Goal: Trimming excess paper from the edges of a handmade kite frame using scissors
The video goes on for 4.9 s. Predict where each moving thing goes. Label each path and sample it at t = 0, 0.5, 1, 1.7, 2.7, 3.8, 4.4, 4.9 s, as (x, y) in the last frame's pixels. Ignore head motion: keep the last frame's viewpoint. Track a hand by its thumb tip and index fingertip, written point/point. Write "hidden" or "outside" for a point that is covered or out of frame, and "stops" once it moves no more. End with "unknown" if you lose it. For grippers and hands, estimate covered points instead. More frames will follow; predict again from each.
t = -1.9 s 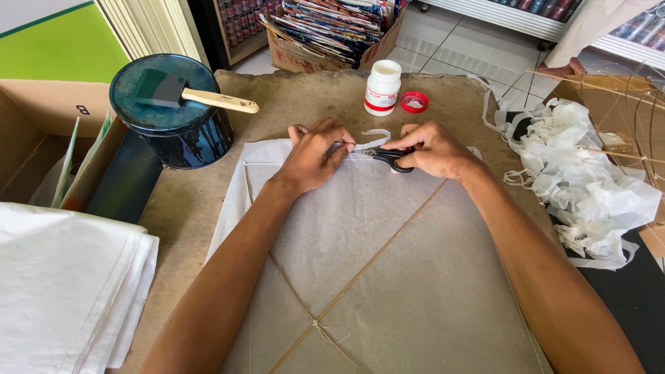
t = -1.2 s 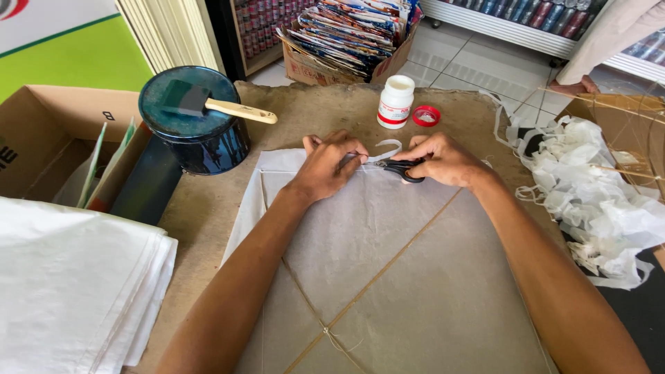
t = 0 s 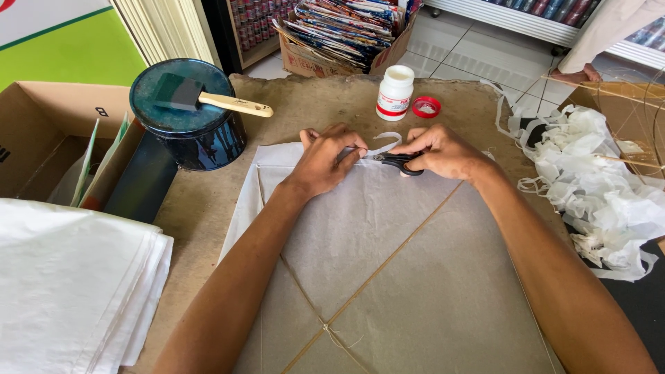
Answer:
black-handled scissors: (393, 160) (391, 160) (390, 160) (379, 161) (384, 153) stops
left hand: (363, 153)/(363, 152) (353, 148)/(360, 147) (326, 153)/(325, 154) (321, 152)/(318, 151) (327, 151)/(328, 148) (330, 161)/(332, 158) (328, 167)/(331, 162) (330, 168)/(332, 159)

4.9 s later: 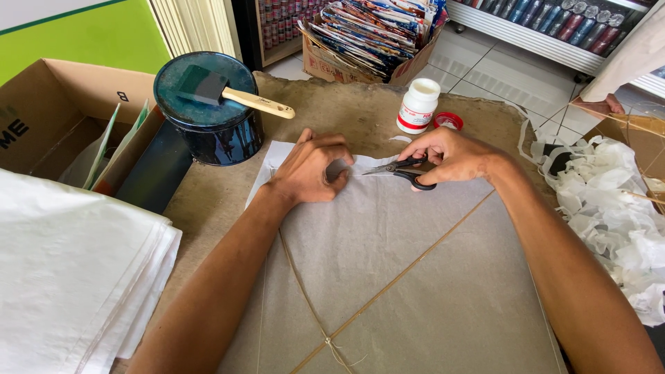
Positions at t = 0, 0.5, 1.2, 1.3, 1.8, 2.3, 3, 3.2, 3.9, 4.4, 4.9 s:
left hand: (345, 175)/(349, 166) (344, 175)/(347, 169) (345, 174)/(345, 170) (345, 175)/(345, 169) (345, 175)/(345, 169) (344, 174)/(345, 170) (344, 174)/(346, 169) (344, 175)/(346, 169) (335, 172)/(340, 165) (332, 169)/(337, 164) (329, 161)/(330, 160)

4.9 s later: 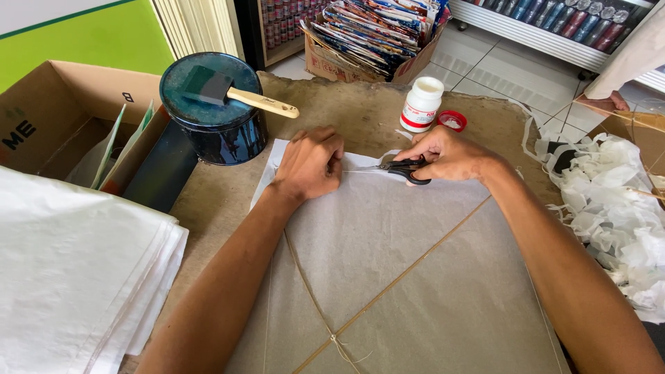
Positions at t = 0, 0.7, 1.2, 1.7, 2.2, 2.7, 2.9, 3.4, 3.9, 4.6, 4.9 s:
right hand: (413, 186)/(392, 160) (413, 182)/(393, 160) (413, 180)/(393, 160) (405, 189)/(388, 162) (399, 189)/(385, 161) (400, 190)/(385, 164) (400, 189)/(385, 163) stops

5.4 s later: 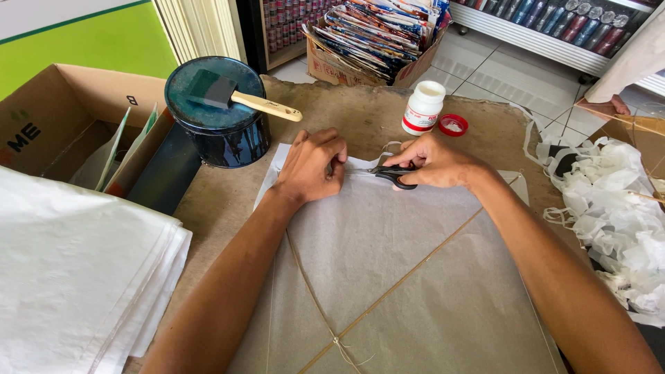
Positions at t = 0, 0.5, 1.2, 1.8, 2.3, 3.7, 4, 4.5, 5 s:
left hand: (335, 164)/(337, 164) (336, 163)/(338, 164) (337, 164)/(338, 163) (337, 164)/(338, 163) (336, 164)/(338, 162) (327, 158)/(333, 157) (327, 155)/(334, 154) (329, 163)/(330, 160) (315, 164)/(314, 155)

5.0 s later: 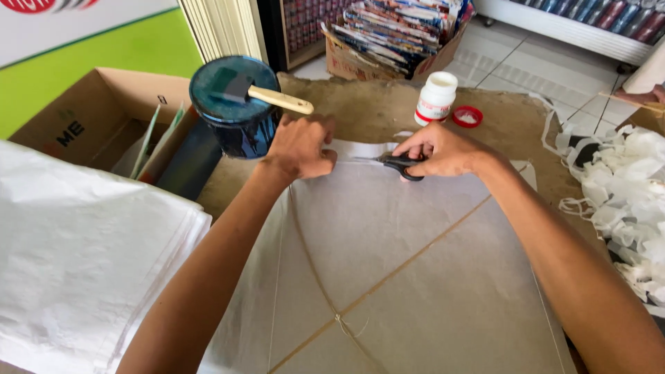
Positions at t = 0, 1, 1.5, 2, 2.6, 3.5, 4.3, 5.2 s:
left hand: (326, 155)/(326, 146) (334, 156)/(335, 151) (334, 159)/(341, 155) (336, 166)/(342, 153) (334, 167)/(342, 153) (335, 167)/(342, 158) (334, 168)/(346, 154) (334, 168)/(346, 154)
right hand: (405, 176)/(394, 154) (405, 176)/(395, 154) (407, 177)/(397, 158) (396, 178)/(386, 161) stops

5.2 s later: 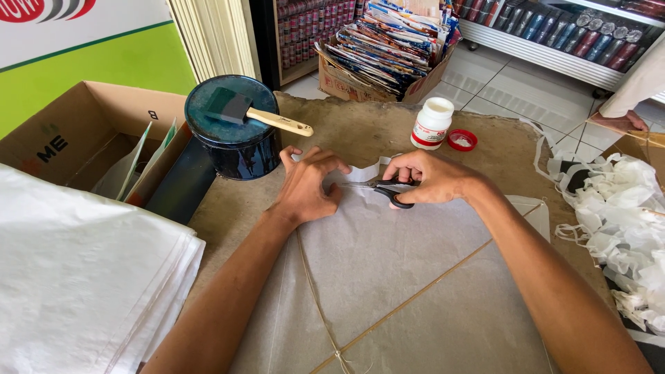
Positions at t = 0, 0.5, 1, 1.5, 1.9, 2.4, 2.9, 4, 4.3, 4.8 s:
black-handled scissors: (381, 187) (383, 186) (379, 186) (379, 186) (378, 186) (374, 186) (372, 187) (367, 186) stops
right hand: (394, 206)/(386, 187) (394, 204)/(386, 189) (392, 205)/(382, 190) (392, 203)/(382, 188) (391, 201)/(381, 187) (387, 203)/(376, 188) (383, 201)/(372, 186) (379, 201)/(364, 182) stops

